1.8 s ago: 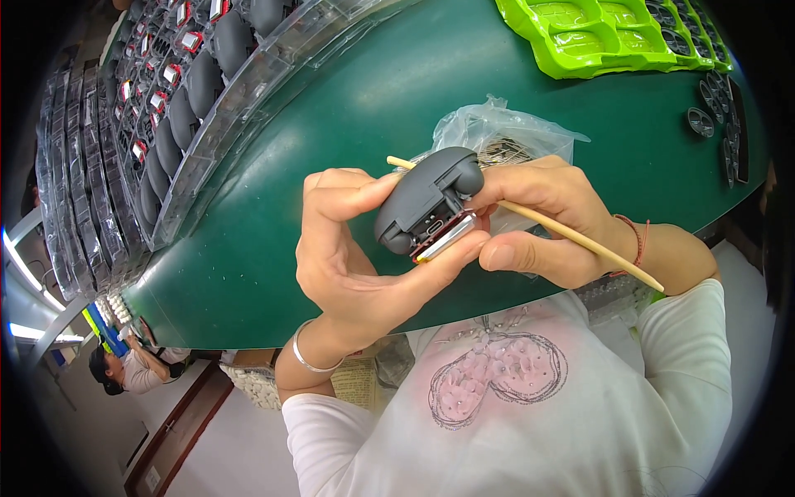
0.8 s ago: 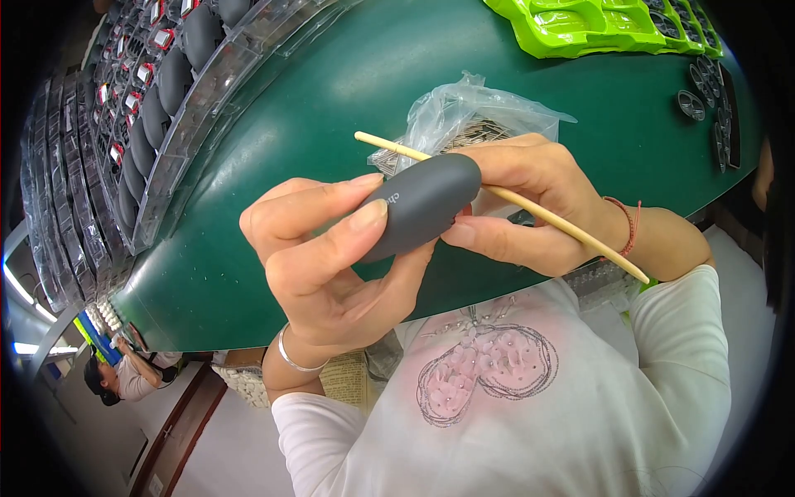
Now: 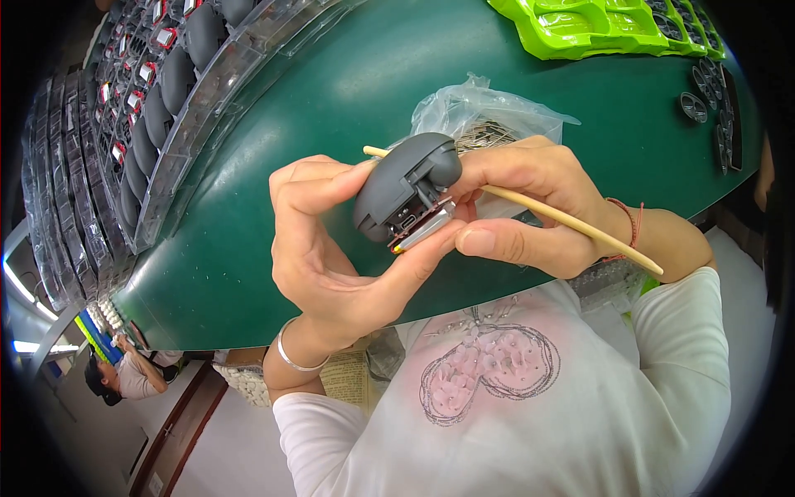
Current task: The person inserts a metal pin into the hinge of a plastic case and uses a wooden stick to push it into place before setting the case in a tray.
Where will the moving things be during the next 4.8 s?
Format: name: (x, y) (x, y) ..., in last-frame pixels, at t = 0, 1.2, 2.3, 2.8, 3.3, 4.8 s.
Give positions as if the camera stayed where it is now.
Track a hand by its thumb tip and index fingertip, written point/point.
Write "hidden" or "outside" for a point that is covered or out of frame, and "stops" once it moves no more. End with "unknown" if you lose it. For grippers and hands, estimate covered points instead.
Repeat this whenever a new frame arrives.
dark gray oval case with logo lid: (407, 190) (426, 202) (430, 182) (435, 181) stops
thin wooden stick: (519, 199) (512, 197) (529, 183) stops
left hand: (441, 231)/(373, 169) (429, 222)/(387, 199) (430, 229)/(391, 176) (434, 227)/(392, 176) (433, 224)/(387, 170) (412, 210)/(381, 163)
right hand: (464, 252)/(446, 227) (456, 237)/(430, 207) (470, 215)/(443, 183) (460, 227)/(461, 193) (459, 222)/(463, 195) (460, 224)/(471, 196)

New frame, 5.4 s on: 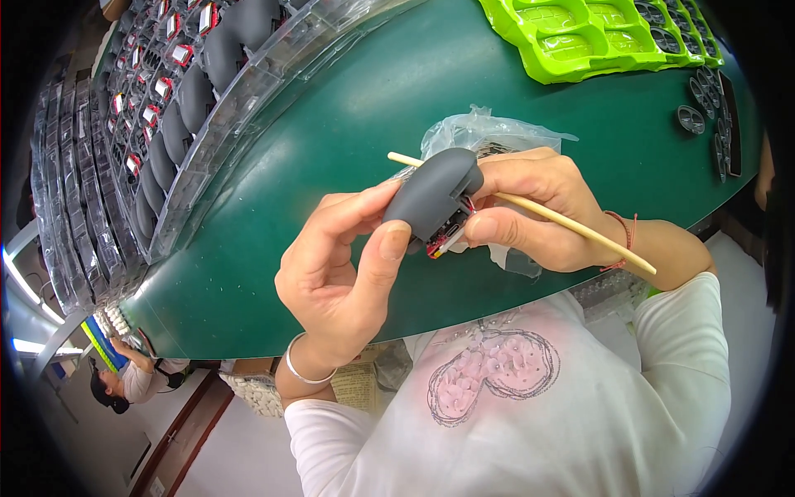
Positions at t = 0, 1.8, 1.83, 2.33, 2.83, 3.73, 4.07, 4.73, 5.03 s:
dark gray oval case with logo lid: (434, 199) (428, 201) (428, 201) (433, 206) (434, 204) (439, 216) (441, 217) (445, 224) (437, 215)
left hand: (404, 231)/(387, 185) (398, 240)/(372, 192) (401, 237)/(373, 193) (425, 254)/(381, 207) (426, 250)/(382, 204) (423, 260)/(384, 216) (425, 261)/(386, 224) (431, 269)/(388, 227) (415, 248)/(379, 212)
right hand: (466, 234)/(470, 228) (470, 224)/(449, 217) (470, 225)/(450, 218) (466, 234)/(440, 206) (465, 234)/(438, 203) (460, 254)/(460, 225) (462, 260)/(469, 235) (458, 257)/(452, 226) (462, 269)/(461, 236)

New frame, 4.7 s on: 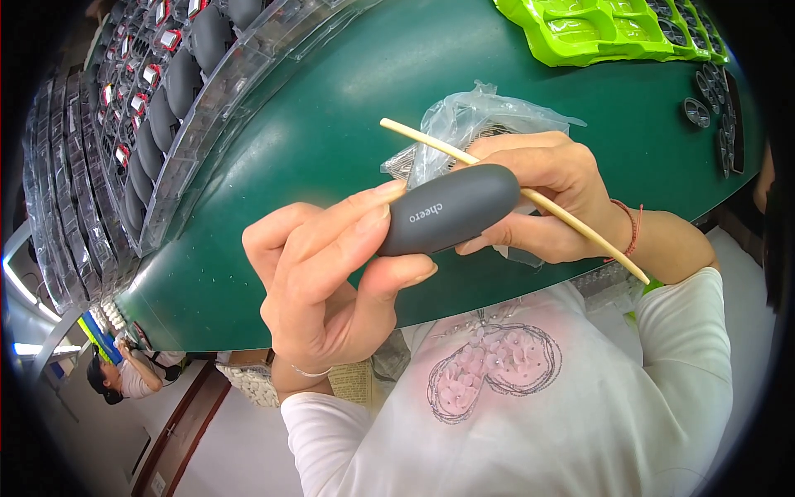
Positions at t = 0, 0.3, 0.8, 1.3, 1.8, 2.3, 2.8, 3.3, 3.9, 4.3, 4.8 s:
dark gray oval case with logo lid: (448, 209) (440, 199) (444, 193) (445, 181) (452, 168) (460, 198) (469, 203) outside outside stops
thin wooden stick: (524, 191) (525, 195) (527, 194) (531, 186) (516, 179) (521, 198) (513, 188) (541, 136) (520, 145) (527, 161) (535, 96)
gray case base with red circuit board and battery: hidden hidden hidden hidden hidden outside outside outside outside outside (439, 161)
left hand: (433, 257)/(388, 210) (416, 234)/(378, 195) (393, 205)/(399, 167) (412, 209)/(397, 159) (423, 217)/(389, 160) (450, 231)/(423, 165) (450, 240)/(407, 167) outside outside unknown
right hand: (462, 244)/(456, 211) (466, 257)/(465, 221) (465, 249)/(465, 220) (467, 243)/(468, 210) (462, 235)/(446, 171) (471, 229)/(453, 189) (477, 211)/(456, 190) (498, 207)/(484, 152) (485, 172)/(463, 146) (492, 189)/(470, 160) (483, 187)/(456, 55)

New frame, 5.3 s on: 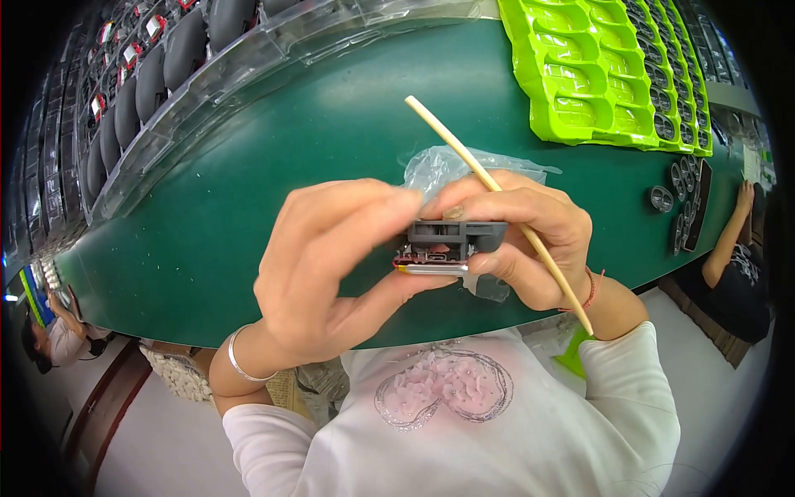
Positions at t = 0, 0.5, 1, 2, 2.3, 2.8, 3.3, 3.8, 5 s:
thin wooden stick: (511, 206) (507, 211) (505, 211) (497, 212) (493, 213) (506, 209) (506, 238) (511, 230) (616, 165)
gray case base with red circuit board and battery: (441, 245) (437, 235) (429, 236) (434, 231) (434, 235) (428, 232) (408, 242) (398, 235) (363, 145)
left hand: (428, 269)/(416, 216) (435, 290)/(408, 215) (429, 278)/(401, 218) (419, 256)/(407, 232) (407, 253)/(403, 234) (430, 260)/(409, 213) (420, 290)/(380, 194) (418, 279)/(379, 181) (356, 173)/(364, 110)
right hand: (459, 266)/(451, 220) (461, 246)/(457, 212) (457, 247)/(444, 200) (446, 262)/(431, 186) (444, 262)/(425, 192) (454, 259)/(448, 193) (455, 265)/(446, 220) (460, 240)/(454, 224) (573, 126)/(552, 115)

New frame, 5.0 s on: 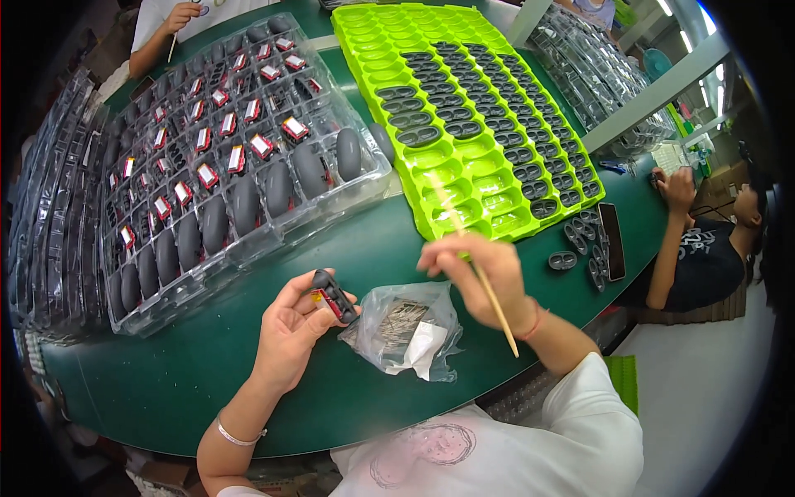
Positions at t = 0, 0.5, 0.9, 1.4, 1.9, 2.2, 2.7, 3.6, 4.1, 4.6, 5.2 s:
thin wooden stick: (478, 267) (450, 144) (469, 177) (434, 291) (421, 305) (419, 301) (416, 309) (421, 319) (426, 324) (421, 326) (420, 336)
gray case base with red circuit board and battery: (333, 297) (334, 304) (333, 316) (328, 326) (341, 338) (338, 340) (345, 344) (356, 350) (362, 352) (363, 349) (364, 361)
dark gray oval case lid: (419, 135) (416, 137) (420, 155) (373, 307) (376, 324) (377, 324) (375, 332) (382, 338) (389, 338) (383, 335) (377, 346)
left hand: (332, 313)/(331, 275) (332, 316)/(336, 281) (332, 329)/(331, 295) (330, 351)/(322, 290) (335, 355)/(340, 304) (339, 361)/(335, 304) (341, 359)/(347, 309) (351, 373)/(353, 317) (357, 383)/(352, 326) (363, 383)/(350, 340) (377, 372)/(355, 329)
right hand: (444, 257)/(433, 255) (432, 148)/(435, 136) (440, 174)/(446, 164) (401, 319)/(384, 296) (389, 343)/(376, 301) (394, 337)/(376, 301) (392, 342)/(369, 304) (392, 352)/(369, 303) (392, 357)/(371, 313) (387, 360)/(365, 318) (386, 372)/(364, 332)

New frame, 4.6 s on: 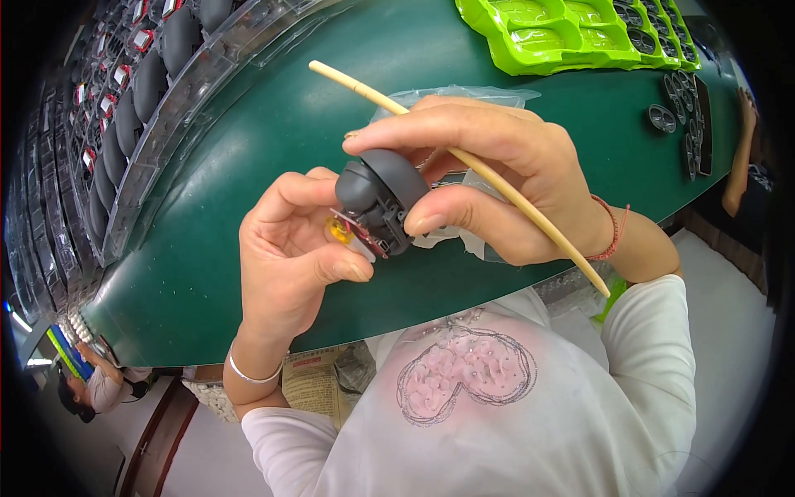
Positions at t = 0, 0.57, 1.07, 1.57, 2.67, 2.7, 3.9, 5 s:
thin wooden stick: (477, 165) (474, 186) (506, 158) (481, 144) (551, 137) (551, 137) (503, 152) (544, 175)
gray case base with red circuit board and battery: (368, 211) (369, 234) (320, 223) (322, 202) (336, 208) (336, 209) (353, 205) (378, 250)
dark gray oval case lid: (400, 184) (391, 205) (318, 187) (316, 169) (329, 174) (329, 174) (345, 172) (373, 213)
small metal hinge pin: hidden hidden hidden hidden (440, 186) (440, 186) (407, 228) (404, 222)
left hand: (369, 274)/(345, 195) (395, 250)/(348, 175) (360, 246)/(283, 190) (358, 225)/(282, 179) (375, 232)/(298, 186) (375, 232)/(298, 186) (386, 228)/(314, 182) (419, 283)/(341, 214)
right hand: (412, 231)/(366, 152) (408, 257)/(363, 179) (453, 182)/(440, 149) (448, 167)/(447, 150) (454, 178)/(446, 148) (453, 178)/(445, 148) (421, 226)/(441, 195) (423, 241)/(451, 204)

